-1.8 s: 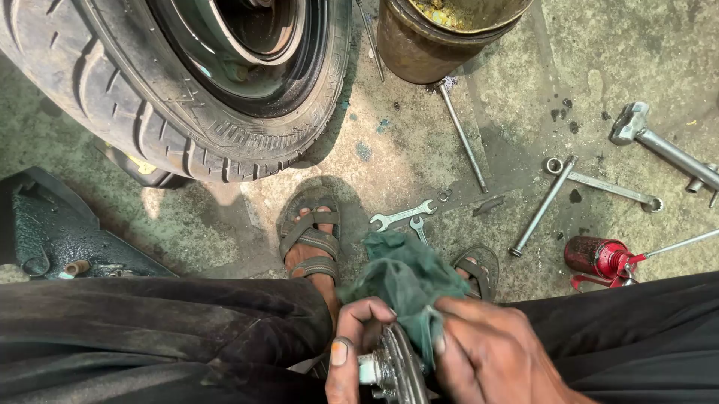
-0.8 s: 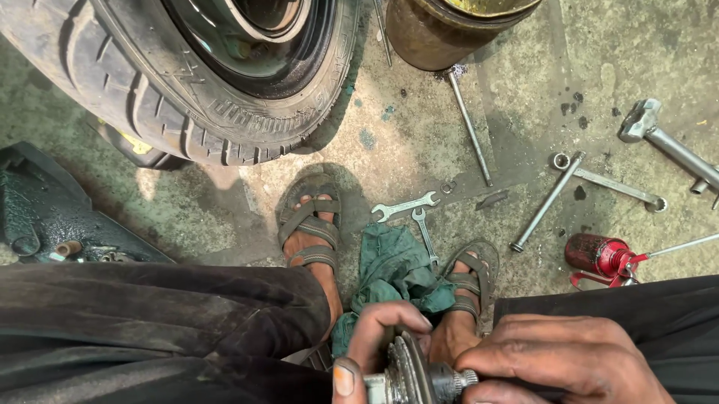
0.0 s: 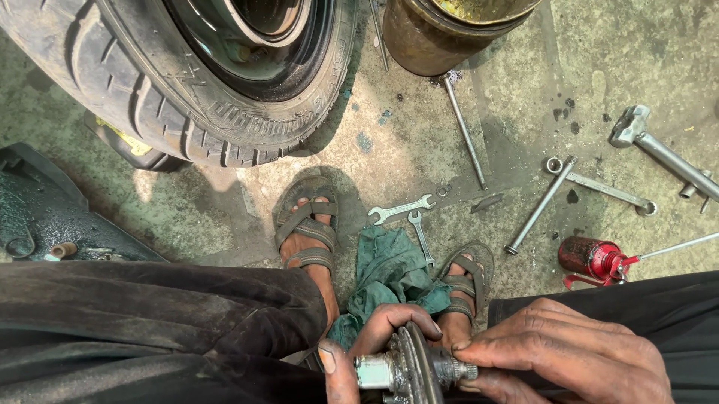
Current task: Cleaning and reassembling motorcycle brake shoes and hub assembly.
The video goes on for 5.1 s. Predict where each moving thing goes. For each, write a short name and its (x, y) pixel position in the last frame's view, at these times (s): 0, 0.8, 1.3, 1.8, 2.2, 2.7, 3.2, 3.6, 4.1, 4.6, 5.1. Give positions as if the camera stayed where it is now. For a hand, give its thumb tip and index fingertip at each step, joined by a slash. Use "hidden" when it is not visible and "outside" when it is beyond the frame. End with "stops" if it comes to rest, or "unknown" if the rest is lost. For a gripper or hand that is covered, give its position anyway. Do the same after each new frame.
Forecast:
round brake backing plate with cam shaft: (412, 367) (405, 368) (407, 365) (406, 368) (375, 357) (358, 347) (364, 354) (372, 356) (363, 356) (376, 363) (371, 357)
small tabbed metal washer: (443, 191) (443, 191) (443, 191) (443, 191) (443, 191) (445, 206) hidden hidden hidden hidden (454, 346)
left hand: (324, 332)/(423, 330) (322, 329)/(416, 336) (313, 329)/(417, 333) (315, 334)/(413, 342) (305, 325)/(386, 326) (297, 319)/(373, 309) (288, 330)/(377, 312) (298, 326)/(381, 320) (297, 330)/(382, 321) (297, 326)/(385, 320) (293, 322)/(381, 316)
right hand: (477, 378)/(472, 344) (471, 380)/(463, 351) (474, 379)/(464, 344) (465, 380)/(462, 347) (525, 197)/(514, 178) (444, 213)/(445, 206) (411, 273)/(407, 269) (407, 261)/(402, 258) (397, 270)/(403, 263) (429, 255)/(414, 248) (468, 350)/(451, 325)

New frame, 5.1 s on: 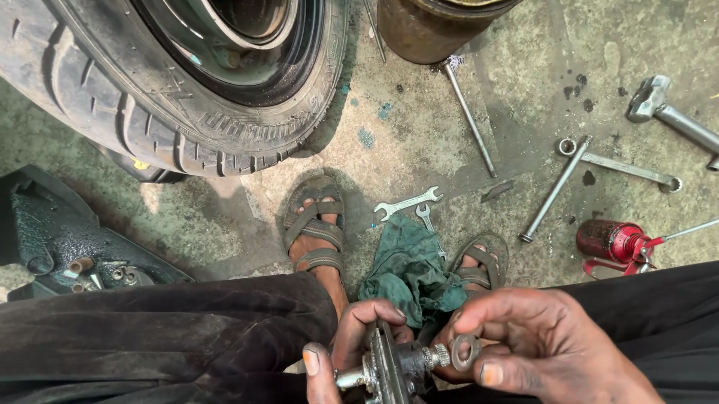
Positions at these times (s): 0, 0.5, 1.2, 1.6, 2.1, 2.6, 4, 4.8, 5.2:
round brake backing plate with cam shaft: (385, 364) (384, 364) (382, 368) (380, 368) (388, 370) (372, 372) (382, 369) stops
small tabbed metal washer: (465, 351) (453, 360) (448, 373) (439, 364) (452, 368) (415, 369) (482, 330) (455, 371) (438, 370)
left hand: (304, 333)/(393, 320) (301, 332)/(392, 320) (308, 335)/(396, 326) (303, 333)/(392, 328) (311, 336)/(400, 328) (311, 320)/(408, 329) (299, 327)/(398, 323) (309, 332)/(392, 321) (309, 329)/(397, 322)
right hand: (484, 351)/(465, 326) (469, 366)/(447, 329) (466, 369)/(447, 337) (448, 380)/(440, 331) (453, 392)/(449, 332) (436, 385)/(434, 346) (493, 334)/(453, 299) (508, 377)/(466, 335) (542, 353)/(467, 319)

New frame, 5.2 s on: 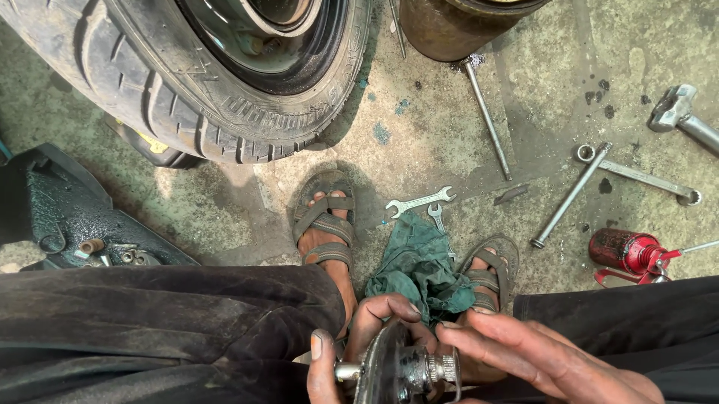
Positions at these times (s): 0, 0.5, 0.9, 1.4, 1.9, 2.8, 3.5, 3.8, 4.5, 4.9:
round brake backing plate with cam shaft: (388, 366) (385, 368) (381, 366) (387, 370) (382, 370) (387, 370) (410, 382) (410, 384) (418, 382) (419, 379)
small tabbed metal washer: (457, 373) (452, 376) (447, 379) (450, 384) (443, 381) (446, 383) (466, 396) (469, 396) (486, 400) (491, 396)
left hand: (319, 325)/(407, 323) (322, 320)/(409, 324) (318, 324)/(408, 326) (323, 322)/(414, 326) (320, 321)/(414, 328) (320, 327)/(417, 328) (335, 343)/(412, 329) (344, 345)/(415, 325) (351, 367)/(416, 324) (345, 366)/(409, 321)
right hand: (557, 362)/(479, 324) (549, 375)/(475, 326) (477, 395)/(453, 342) (487, 391)/(455, 352) (472, 392)/(457, 351) (475, 396)/(455, 352) (529, 398)/(473, 374) outside/(484, 380) (510, 390)/(508, 397) outside/(494, 376)

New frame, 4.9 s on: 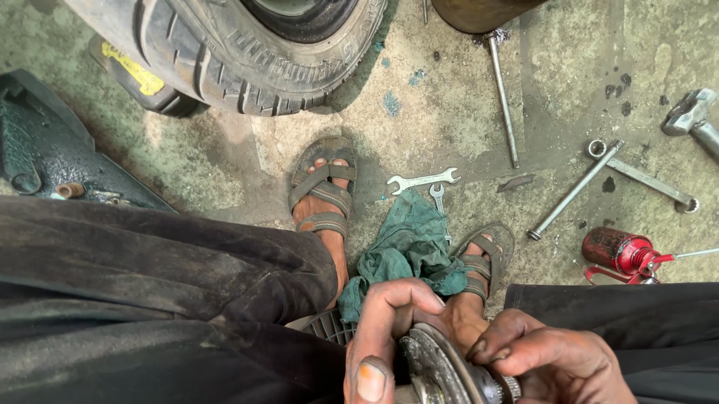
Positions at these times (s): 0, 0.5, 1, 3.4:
small tabbed metal washer: (502, 388) (508, 385) (510, 380) (459, 368)
right hand: (549, 403)/(506, 369) outside/(513, 368) (527, 391)/(506, 354) (481, 386)/(461, 343)

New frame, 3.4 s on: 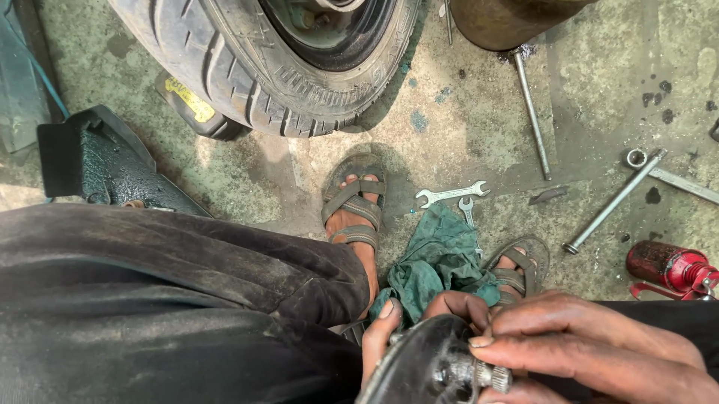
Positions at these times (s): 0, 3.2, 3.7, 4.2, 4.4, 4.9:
round brake backing plate with cam shaft: hidden hidden hidden hidden (433, 307) (455, 332)
coiled brake return spring: hidden hidden hidden (70, 214) (156, 260) outside
metal brake lever arm: hidden (210, 253) (235, 248) stops

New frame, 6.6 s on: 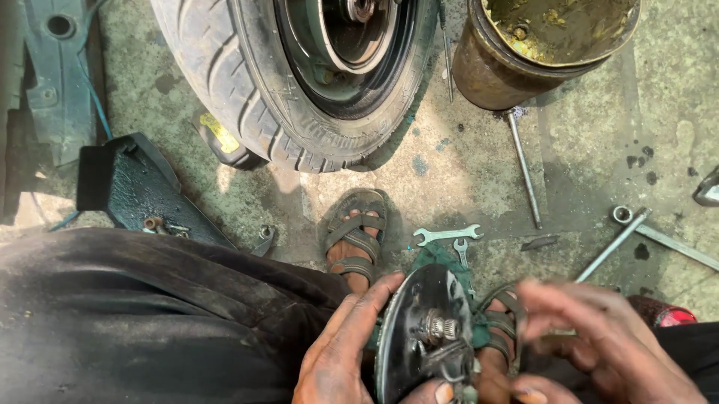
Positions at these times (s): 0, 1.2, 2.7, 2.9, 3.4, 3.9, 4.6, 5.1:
round brake backing plate with cam shaft: (425, 334) (463, 372) (472, 384) (473, 384) (475, 383) (473, 384) (464, 374) (464, 373)
small tabbed metal washer: hidden hidden (484, 392) (486, 396) (537, 397) (483, 318) (425, 234) (425, 234)
coiled brake return spring: (447, 357) outside outside outside outside (525, 306) (478, 391) (470, 380)
left hand: (444, 378)/(394, 277) (454, 396)/(435, 307) (443, 379)/(441, 323) (439, 378)/(441, 323) (447, 386)/(436, 322) (452, 384)/(442, 325) (447, 386)/(438, 319) outside/(435, 315)
right hand: (508, 376)/(519, 293) (573, 397)/(548, 355) outside/(497, 377) outside/(499, 390) outside/(527, 372) (481, 313)/(499, 279) outside/(488, 362) (504, 382)/(480, 366)

